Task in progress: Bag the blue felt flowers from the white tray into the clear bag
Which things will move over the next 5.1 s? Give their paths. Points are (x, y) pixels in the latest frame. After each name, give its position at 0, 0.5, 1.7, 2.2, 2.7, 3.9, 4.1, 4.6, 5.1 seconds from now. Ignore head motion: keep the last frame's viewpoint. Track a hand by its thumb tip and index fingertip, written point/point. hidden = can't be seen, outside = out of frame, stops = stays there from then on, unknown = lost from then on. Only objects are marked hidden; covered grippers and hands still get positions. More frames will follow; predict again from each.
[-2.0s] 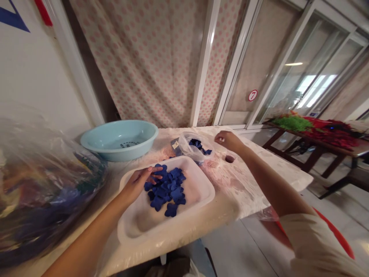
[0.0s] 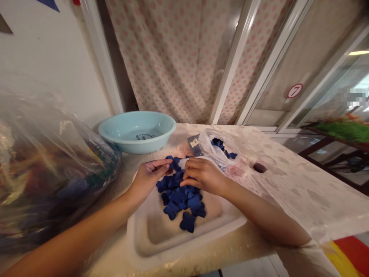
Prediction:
small stack of blue felt flowers: (174, 163) (178, 167) (179, 169) (178, 169) (178, 169) (178, 169) (179, 169) (177, 166) (179, 171)
left hand: (173, 167)/(173, 162) (177, 173)/(178, 167) (176, 169)/(177, 163) (178, 172)/(178, 165) (178, 170)/(178, 165) (179, 170)/(177, 159) (179, 170)/(176, 159) (175, 166)/(172, 159) (179, 174)/(177, 162)
right hand: (180, 186)/(187, 181) (183, 175)/(183, 176) (181, 184)/(190, 179) (184, 174)/(182, 174) (181, 179)/(187, 177) (182, 182)/(181, 174) (184, 178)/(185, 177) (181, 187)/(184, 176) (182, 179)/(184, 177)

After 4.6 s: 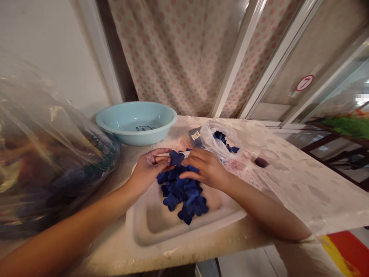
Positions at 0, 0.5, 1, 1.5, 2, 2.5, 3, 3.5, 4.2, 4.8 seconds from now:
small stack of blue felt flowers: (176, 158) (179, 163) (179, 165) (180, 165) (180, 164) (179, 168) stops
left hand: (175, 158)/(171, 151) (179, 167)/(177, 154) (180, 169)/(171, 157) (178, 169)/(159, 157) (181, 169)/(178, 170) (182, 172)/(178, 174) (184, 173)/(177, 178) (184, 175)/(178, 179) (183, 174)/(176, 179) (182, 173)/(174, 179)
right hand: (181, 179)/(184, 169) (182, 172)/(184, 170) (182, 176)/(186, 172) (180, 173)/(184, 163) (185, 165)/(190, 169) (182, 167)/(189, 164) (185, 161)/(190, 166) (182, 169)/(188, 169) (182, 170)/(187, 166) (188, 154)/(195, 160)

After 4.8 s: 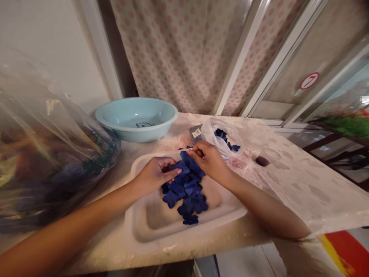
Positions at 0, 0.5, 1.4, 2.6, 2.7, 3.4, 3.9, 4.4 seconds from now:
small stack of blue felt flowers: (179, 168) (180, 169) (183, 165) (183, 163) (182, 165) (183, 177) (181, 176) (180, 169)
left hand: (183, 171)/(174, 176) (183, 172)/(174, 177) (185, 172)/(173, 177) (184, 172)/(183, 161) (185, 175)/(184, 166) (179, 181)/(188, 179) (183, 174)/(179, 183) (183, 169)/(176, 179)
right hand: (189, 151)/(196, 157) (189, 150)/(197, 162) (188, 155)/(190, 159) (187, 154)/(193, 161) (186, 158)/(190, 163) (188, 153)/(188, 158) (188, 152)/(190, 157) (182, 164)/(188, 163)

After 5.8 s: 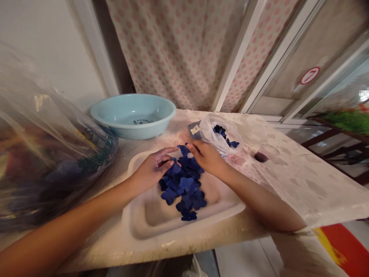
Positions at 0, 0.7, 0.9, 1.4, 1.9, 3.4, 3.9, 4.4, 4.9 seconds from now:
left hand: (178, 162)/(179, 151) (181, 166)/(176, 174) (180, 164)/(173, 172) (182, 171)/(183, 157) (180, 164)/(172, 170) (177, 157)/(172, 164) (178, 161)/(173, 168) (180, 163)/(173, 171) (149, 140)/(170, 142)
right hand: (188, 146)/(192, 153) (181, 160)/(186, 165) (184, 154)/(188, 158) (184, 152)/(193, 161) (185, 147)/(196, 156) (183, 158)/(189, 164) (184, 156)/(197, 162) (180, 163)/(181, 161) (213, 127)/(214, 141)

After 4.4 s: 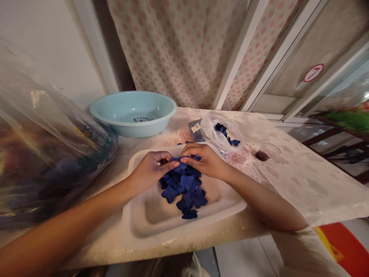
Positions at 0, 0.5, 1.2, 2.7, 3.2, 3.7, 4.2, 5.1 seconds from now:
left hand: (180, 162)/(174, 169) (149, 138)/(171, 140) (164, 144)/(175, 151) (181, 163)/(177, 150) stops
right hand: (181, 161)/(182, 160) (214, 125)/(215, 140) (226, 132)/(228, 135) (197, 144)/(209, 152) (193, 170)/(186, 160) (187, 158)/(195, 159) (190, 149)/(197, 159) (187, 175)/(180, 172)

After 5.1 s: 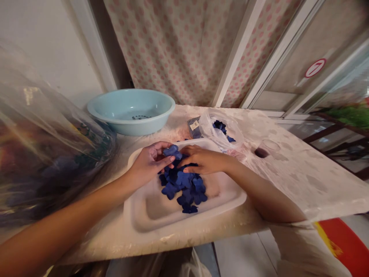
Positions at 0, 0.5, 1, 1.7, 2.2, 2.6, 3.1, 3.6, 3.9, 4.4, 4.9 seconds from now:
blue felt flower: (171, 152) (170, 152) (170, 150) (174, 153) (179, 153) (176, 153) hidden hidden hidden hidden hidden
bunch of blue felt flowers: hidden (221, 127) (225, 130) (228, 132) (192, 157) (187, 157) (183, 161) (181, 157) (180, 157) (178, 152) (181, 158)
left hand: (178, 157)/(174, 150) (177, 156)/(173, 147) (176, 155)/(173, 145) (173, 160)/(175, 156) (178, 161)/(180, 156) (178, 158)/(172, 163) (183, 167)/(181, 173) (181, 162)/(177, 167) (182, 163)/(179, 165) (176, 155)/(173, 163) (181, 161)/(176, 170)
right hand: (185, 173)/(178, 170) (186, 151)/(185, 146) (217, 126)/(219, 134) (230, 134)/(232, 135) (190, 155)/(198, 160) (184, 156)/(191, 161) (184, 160)/(196, 164) (182, 158)/(186, 159) (183, 160)/(193, 165) (185, 151)/(194, 157) (182, 160)/(185, 158)

